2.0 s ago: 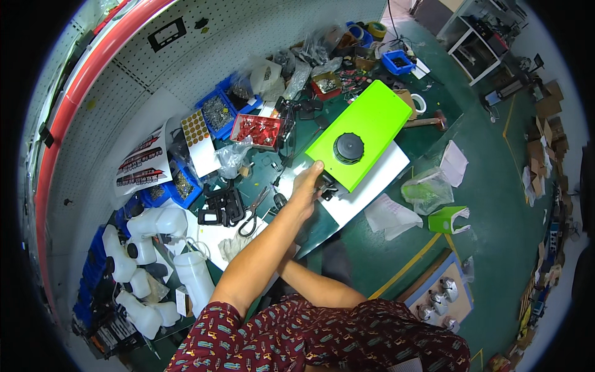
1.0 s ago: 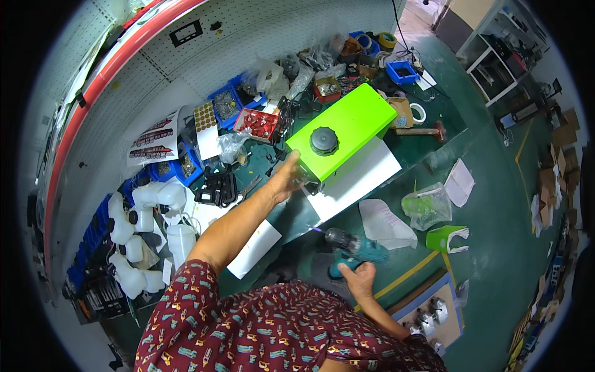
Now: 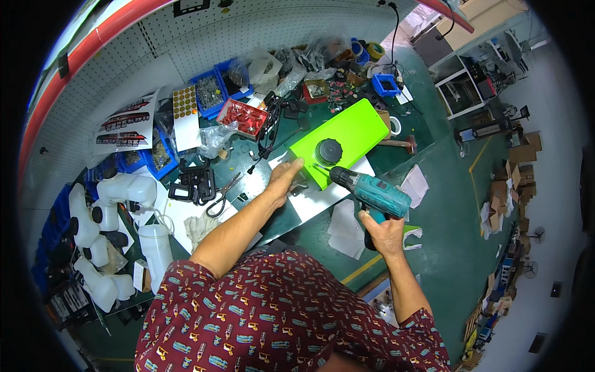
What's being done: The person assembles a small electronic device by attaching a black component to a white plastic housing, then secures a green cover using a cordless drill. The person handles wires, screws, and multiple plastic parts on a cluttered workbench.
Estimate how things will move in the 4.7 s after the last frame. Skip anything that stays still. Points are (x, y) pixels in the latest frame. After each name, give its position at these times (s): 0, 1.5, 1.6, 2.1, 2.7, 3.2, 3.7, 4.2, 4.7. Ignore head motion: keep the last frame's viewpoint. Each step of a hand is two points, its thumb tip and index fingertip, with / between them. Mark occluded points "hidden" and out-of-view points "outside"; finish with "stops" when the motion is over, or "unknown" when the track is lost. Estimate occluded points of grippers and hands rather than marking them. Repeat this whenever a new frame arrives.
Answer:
green-covered device with black cap: (339, 143) (339, 138) (338, 137) (339, 136) (337, 137) (341, 136) (350, 134) stops
teal cordless drill: (376, 195) (359, 153) (359, 150) (356, 152) (356, 152) (357, 150) (324, 149) (308, 186) (348, 195)
left hand: (301, 159)/(301, 168) (306, 161)/(302, 169) (306, 161)/(302, 169) (308, 164)/(309, 170) (308, 166)/(312, 166) (304, 166)/(305, 170) (341, 194)/(316, 157) (324, 202)/(317, 194) (363, 203)/(354, 194)
right hand: (361, 214)/(370, 202) (364, 178)/(351, 155) (367, 182)/(355, 161) (365, 177)/(346, 158) (362, 177)/(345, 160) (361, 178)/(344, 157) (357, 190)/(344, 149) (374, 137)/(375, 135) (366, 139)/(366, 136)

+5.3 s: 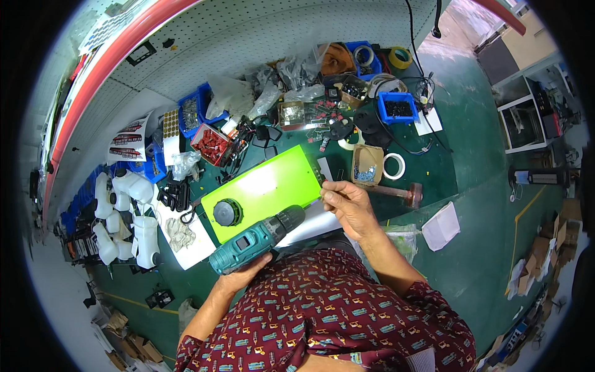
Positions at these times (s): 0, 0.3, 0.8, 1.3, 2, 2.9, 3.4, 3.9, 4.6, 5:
green-covered device with black cap: (263, 193) (263, 193) (263, 193) (274, 195) (280, 200) (277, 197) stops
teal cordless drill: (251, 244) (252, 241) (244, 238) (246, 184) (275, 182) (261, 173) (259, 173) (256, 173) (256, 177) (262, 172)
small metal screw: (322, 196) (322, 197) (320, 200) (305, 174) hidden (297, 177) hidden hidden hidden hidden
left hand: (267, 259)/(262, 246) (270, 257)/(263, 241) (262, 253)/(256, 240) (262, 208)/(258, 190) (263, 200)/(263, 176) (274, 196)/(273, 180) (272, 199)/(277, 179) (272, 200)/(277, 177) (272, 202)/(273, 185) (278, 197)/(279, 180)
right hand: (329, 194)/(325, 187) (332, 195)/(328, 186) (328, 194)/(320, 189) (312, 177)/(308, 171) (310, 180)/(305, 171) (301, 188)/(298, 173) (298, 158)/(296, 158) (296, 164)/(298, 164) stops

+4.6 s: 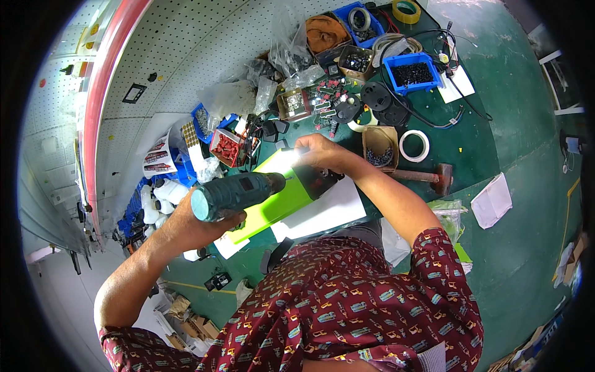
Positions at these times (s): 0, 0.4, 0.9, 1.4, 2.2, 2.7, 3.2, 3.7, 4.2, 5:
green-covered device with black cap: (275, 198) (275, 197) (278, 195) (283, 187) (302, 196) (311, 240) (306, 203) (301, 191) (281, 202) (275, 212)
teal cordless drill: (232, 194) (236, 189) (242, 187) (218, 227) (238, 219) stops
left hand: (243, 219)/(245, 201) (247, 215)/(249, 196) (259, 219)/(261, 193) (225, 237)/(215, 230) (258, 201)/(264, 189) (262, 237)/(272, 227) (267, 199)/(283, 205) (267, 200)/(276, 199) (277, 239)/(263, 220) (309, 241)/(296, 227)
right hand: (288, 164)/(299, 161) (290, 162)/(299, 159) (291, 159)/(300, 158) (339, 149)/(332, 146) (340, 144)/(335, 136) (364, 209)/(359, 204) (337, 164)/(332, 174) (351, 150)/(353, 143) (306, 230)/(280, 197) (301, 206)/(282, 187)

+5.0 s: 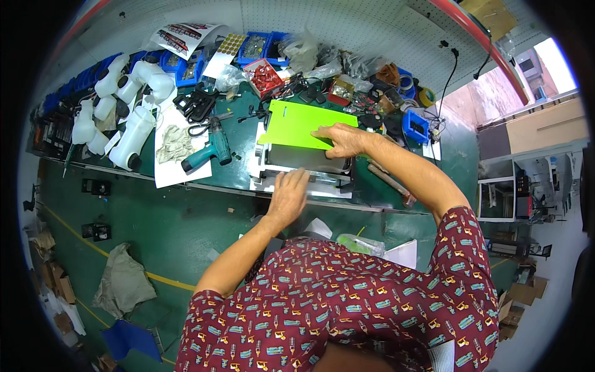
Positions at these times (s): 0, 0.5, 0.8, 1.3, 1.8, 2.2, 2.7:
left hand: (303, 196)/(306, 173) (323, 185)/(332, 168) (326, 185)/(334, 170) (338, 179)/(342, 168) (316, 126)/(314, 120) (316, 140)/(312, 130) (331, 152)/(335, 135)
right hand: (331, 153)/(315, 132) (333, 151)/(315, 129) (334, 150)/(317, 128) (338, 145)/(318, 127) (340, 147)/(322, 129) (341, 143)/(321, 127) (341, 141)/(320, 126)

